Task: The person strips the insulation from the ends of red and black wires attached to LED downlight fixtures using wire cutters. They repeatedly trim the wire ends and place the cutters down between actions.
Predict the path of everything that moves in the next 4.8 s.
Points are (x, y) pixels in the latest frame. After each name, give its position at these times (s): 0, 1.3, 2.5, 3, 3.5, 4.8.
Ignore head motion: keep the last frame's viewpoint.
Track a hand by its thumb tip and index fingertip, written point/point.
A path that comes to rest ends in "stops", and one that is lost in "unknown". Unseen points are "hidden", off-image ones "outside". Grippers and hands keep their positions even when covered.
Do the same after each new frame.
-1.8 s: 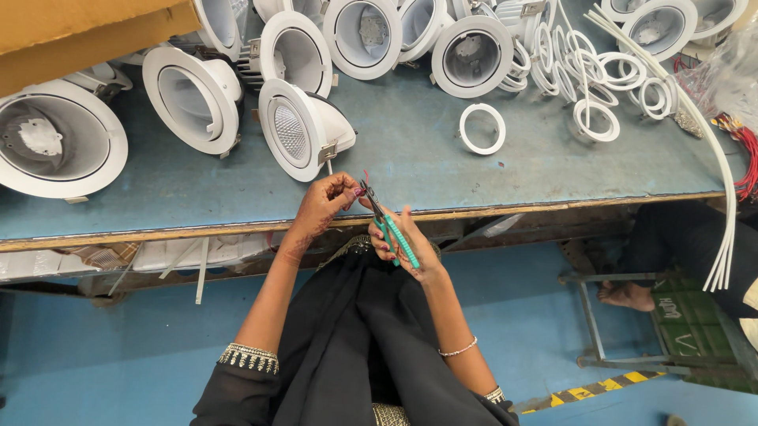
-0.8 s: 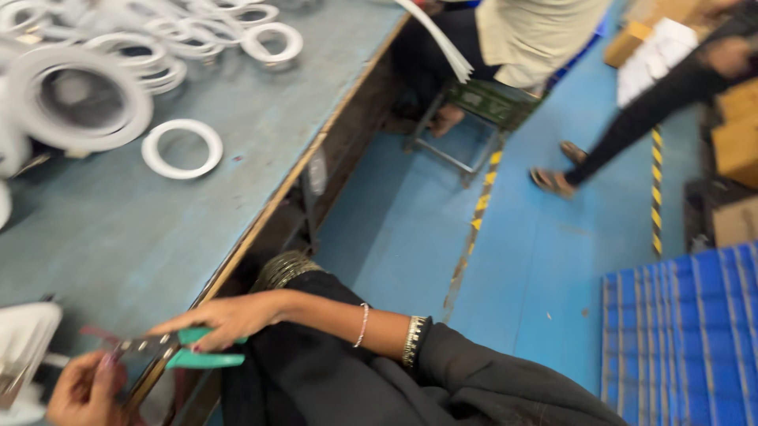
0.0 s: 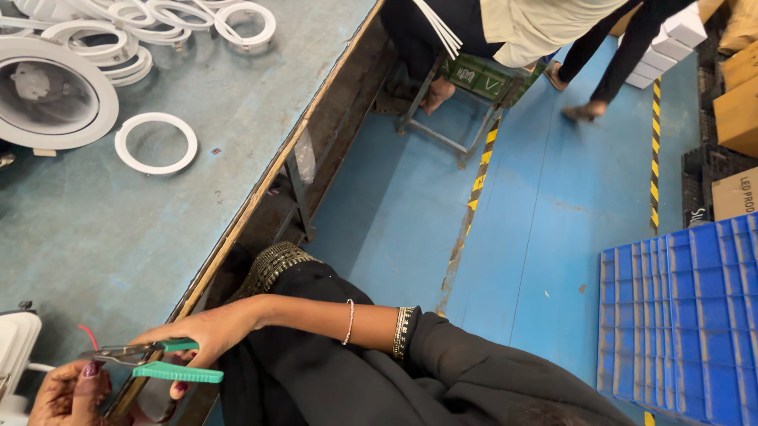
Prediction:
green-handled wire cutters: (154, 359) (145, 361) (154, 321) (129, 245) (129, 262) (129, 262)
short red wire lead: (92, 347) (143, 306) (144, 308) (137, 302) (145, 298) (147, 298)
left hand: (80, 347)/(94, 342) (136, 321)/(143, 318) (139, 311)/(147, 313) (133, 311)/(137, 298) (137, 314)/(142, 303) (141, 308)/(143, 299)
right hand: (182, 393)/(126, 357) (206, 342)/(159, 313) (195, 293)/(170, 277) (164, 224)/(139, 194) (154, 289)/(147, 283) (114, 235)/(114, 227)

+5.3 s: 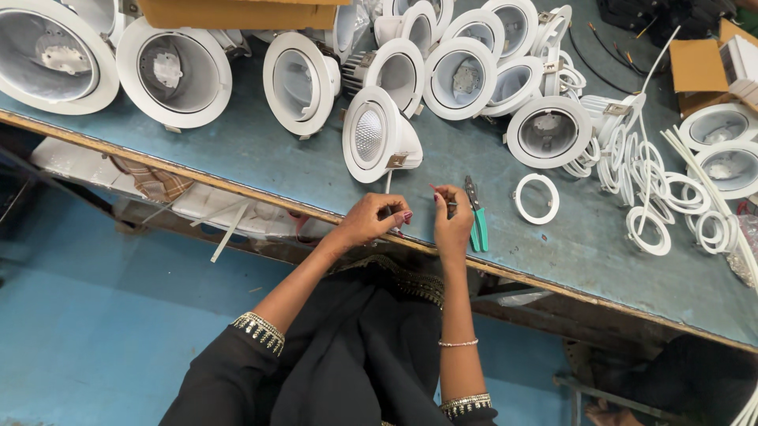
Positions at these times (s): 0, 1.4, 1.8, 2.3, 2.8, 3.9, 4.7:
green-handled wire cutters: (476, 213) (476, 204) (509, 219) (472, 254) (441, 259) (421, 258) (429, 256)
short red wire lead: (407, 217) (423, 192) (423, 198) (423, 209) (421, 218) (419, 226) (419, 226)
left hand: (408, 218)/(403, 220) (424, 195)/(428, 183) (422, 201)/(430, 204) (422, 209)/(428, 207) (419, 215)/(422, 219) (419, 225)/(420, 223) (419, 226)/(419, 223)
right hand: (439, 195)/(440, 191) (468, 202)/(489, 193) (522, 214)/(510, 202) (495, 251)/(474, 232) (443, 276)/(438, 247) (398, 281)/(426, 246) (405, 278)/(427, 245)

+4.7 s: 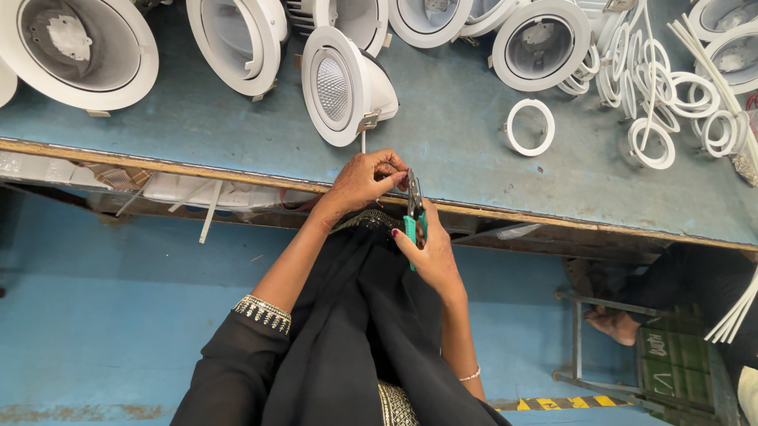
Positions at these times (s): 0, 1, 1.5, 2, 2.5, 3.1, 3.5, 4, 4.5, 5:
green-handled wire cutters: (413, 214) (415, 211) (413, 215) (447, 213) (407, 216) (410, 213) stops
right hand: (397, 233)/(414, 195) (402, 230)/(414, 196) (411, 217)/(405, 199) (428, 226)/(432, 190) (386, 253)/(409, 195) (406, 220)/(412, 189) (404, 231)/(416, 190) (403, 228)/(414, 192) (403, 230)/(412, 193) (415, 216)/(410, 191)

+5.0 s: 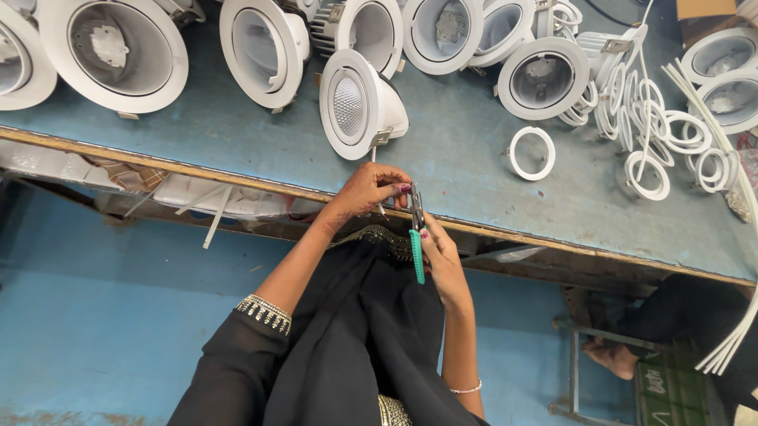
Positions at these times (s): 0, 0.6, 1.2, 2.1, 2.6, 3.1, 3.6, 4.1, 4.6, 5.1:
green-handled wire cutters: (417, 228) (468, 222) (448, 209) (446, 197) (450, 200) (441, 201) (445, 202) (459, 203) (454, 202) (451, 203)
short red wire lead: (409, 187) (412, 187) (424, 187) (428, 190) (424, 187) (425, 192) stops
left hand: (405, 189)/(412, 188) (409, 188)/(414, 190) (420, 190)/(426, 187) (423, 197)/(425, 192) (421, 193)/(424, 190) (419, 194)/(424, 189) (422, 195)/(426, 189) (423, 192)/(427, 188) (421, 195)/(426, 188) (420, 199)/(423, 191)
right hand: (419, 233)/(415, 209) (447, 229)/(454, 204) (435, 208)/(435, 187) (436, 192)/(437, 191) (437, 194)/(440, 186) (426, 195)/(429, 190) (432, 193)/(431, 195) (439, 196)/(439, 200) (435, 196)/(433, 193) (433, 196)/(433, 197)

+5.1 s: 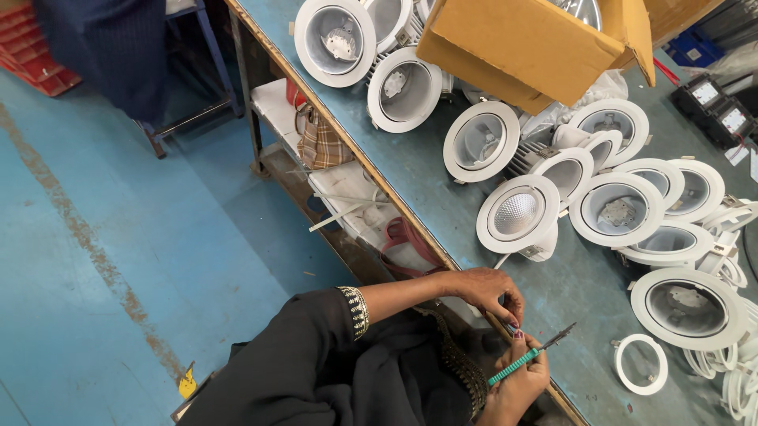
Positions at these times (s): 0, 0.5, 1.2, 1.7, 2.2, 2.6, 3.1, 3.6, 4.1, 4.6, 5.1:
green-handled wire cutters: (533, 353) (530, 350) (535, 356) (533, 365) (488, 352) (479, 348) (474, 349) (485, 351) stops
short red wire lead: (515, 329) (516, 327) (518, 329) (518, 330) (503, 315) (498, 313) stops
left hand: (510, 328)/(514, 323) (511, 327)/(513, 321) (512, 329)/(513, 322) (514, 323)/(515, 319) (502, 311)/(505, 312) (498, 311)/(497, 314) stops
right hand: (520, 334)/(519, 335) (521, 330)/(520, 333) (526, 336)/(522, 333) (518, 339)/(515, 338) (476, 341)/(482, 335) (447, 350)/(486, 333) (474, 353)/(489, 333) (473, 352)/(489, 333) (467, 350)/(483, 338) (469, 354)/(482, 341) (477, 348)/(481, 336)

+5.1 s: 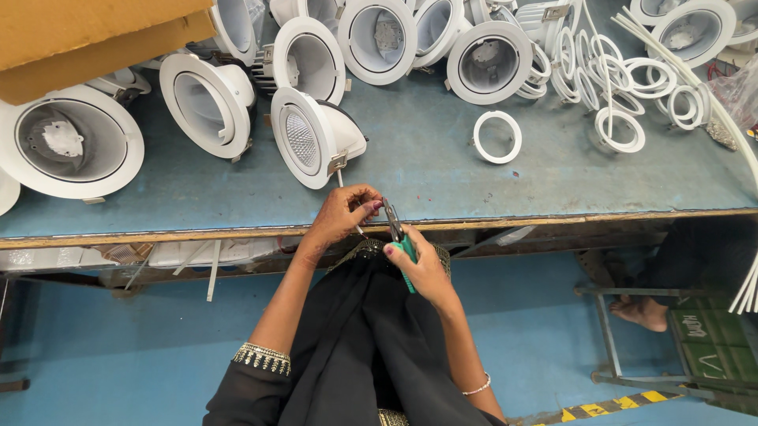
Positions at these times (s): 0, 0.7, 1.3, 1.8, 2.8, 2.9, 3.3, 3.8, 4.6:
green-handled wire cutters: (399, 240) (418, 234) (391, 238) (395, 237) (399, 237) (400, 237) (396, 239) (416, 240) (480, 189)
right hand: (392, 246)/(389, 232) (402, 256)/(406, 216) (374, 272)/(390, 218) (394, 248)/(390, 219) (389, 250)/(391, 227) (390, 250)/(392, 228) (393, 239)/(384, 226) (409, 251)/(399, 220) (423, 201)/(428, 182)

